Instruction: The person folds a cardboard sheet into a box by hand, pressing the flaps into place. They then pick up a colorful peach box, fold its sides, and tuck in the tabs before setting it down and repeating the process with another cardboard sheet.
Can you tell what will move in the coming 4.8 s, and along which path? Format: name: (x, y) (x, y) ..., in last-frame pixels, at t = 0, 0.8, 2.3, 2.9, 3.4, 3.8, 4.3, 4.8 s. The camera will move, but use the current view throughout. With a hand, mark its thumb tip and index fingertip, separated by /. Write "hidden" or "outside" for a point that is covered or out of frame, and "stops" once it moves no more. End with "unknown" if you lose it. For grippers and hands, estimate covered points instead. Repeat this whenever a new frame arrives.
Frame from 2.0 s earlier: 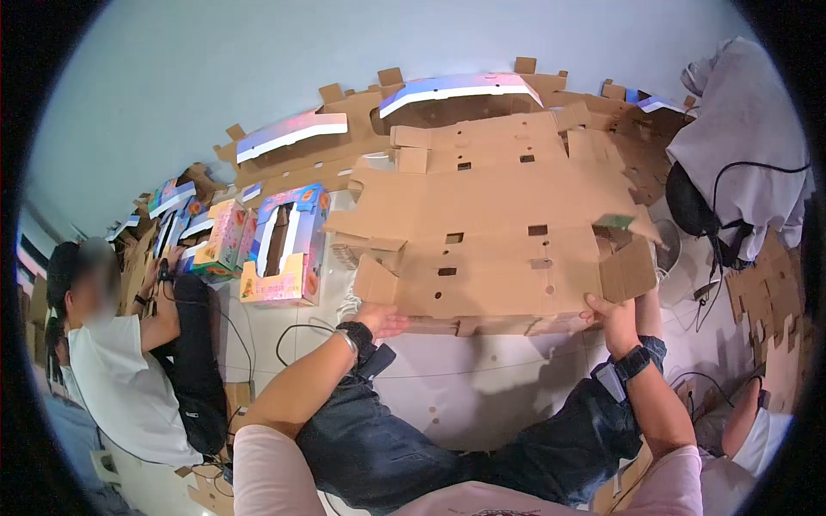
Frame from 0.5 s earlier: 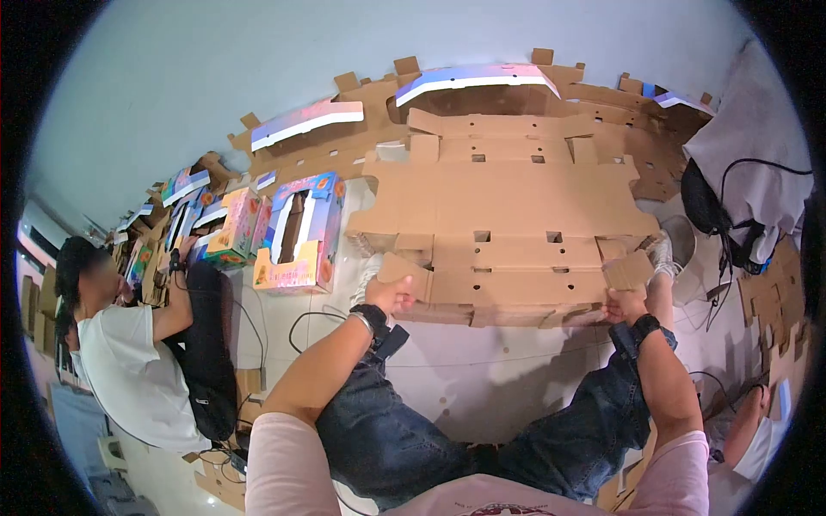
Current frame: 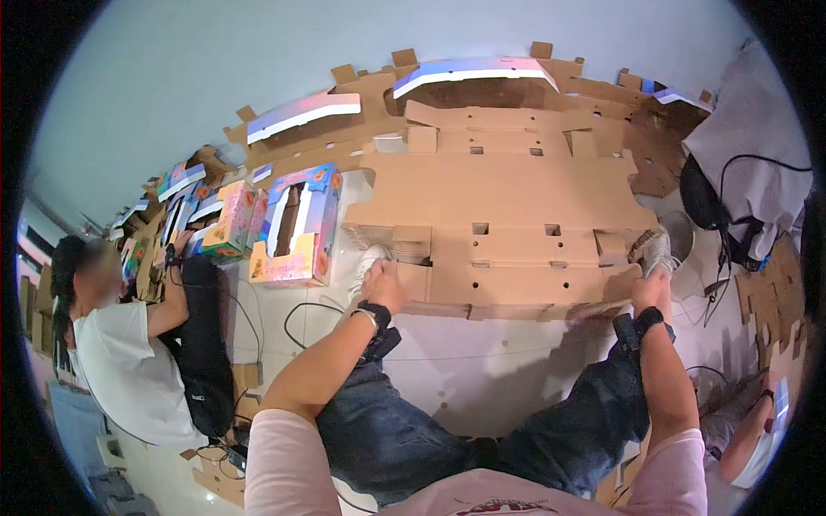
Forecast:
left hand: (404, 295)/(390, 260) (410, 301)/(393, 273) (429, 276)/(417, 248) (437, 287)/(427, 258) (427, 300)/(431, 265) (421, 311)/(430, 281) (407, 319)/(404, 294) (430, 314)/(429, 292)
right hand: (635, 275)/(643, 267) (623, 281)/(640, 251) (592, 283)/(597, 258) (634, 288)/(651, 274) (647, 323)/(654, 327) (652, 347)/(658, 335) (641, 404)/(636, 392) (634, 384)/(633, 383)

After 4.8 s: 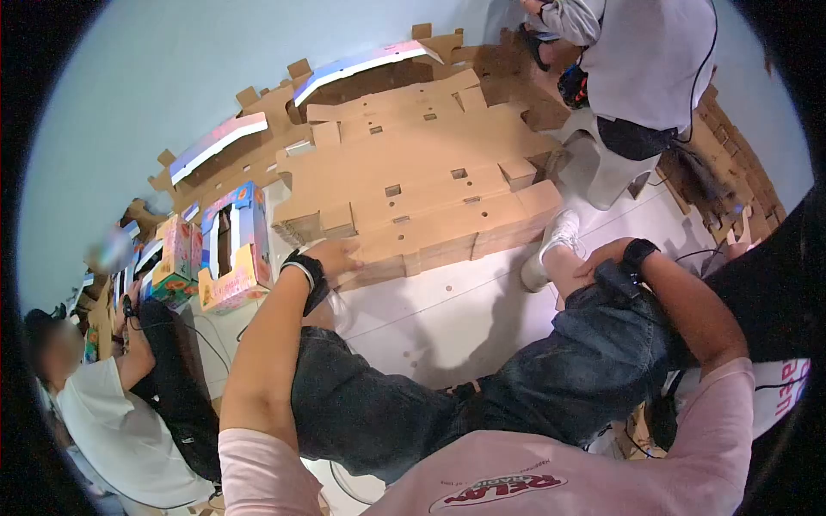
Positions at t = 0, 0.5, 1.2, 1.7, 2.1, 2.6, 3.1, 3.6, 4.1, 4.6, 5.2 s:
colorful peach box: (234, 246) (234, 246) (231, 246) (234, 248) (243, 276) (223, 216) (391, 188) (398, 192) stops
left hand: (363, 264)/(359, 250) (341, 231)/(341, 220) (272, 278)/(250, 270) (264, 269)/(237, 259) (285, 293)/(252, 294) (242, 242)/(216, 234) (421, 267)/(410, 218) (422, 269)/(416, 212) (414, 281)/(415, 214) (417, 277)/(413, 214) (421, 273)/(416, 213)
right hand: (584, 278)/(584, 281) (561, 204)/(548, 186) (541, 251)/(528, 236) (537, 258)/(527, 246) (536, 261)/(526, 248) (532, 257)/(517, 237) (527, 254)/(484, 192) (562, 303)/(559, 256) (565, 289)/(523, 195) (605, 255)/(585, 232) (550, 251)/(556, 226)

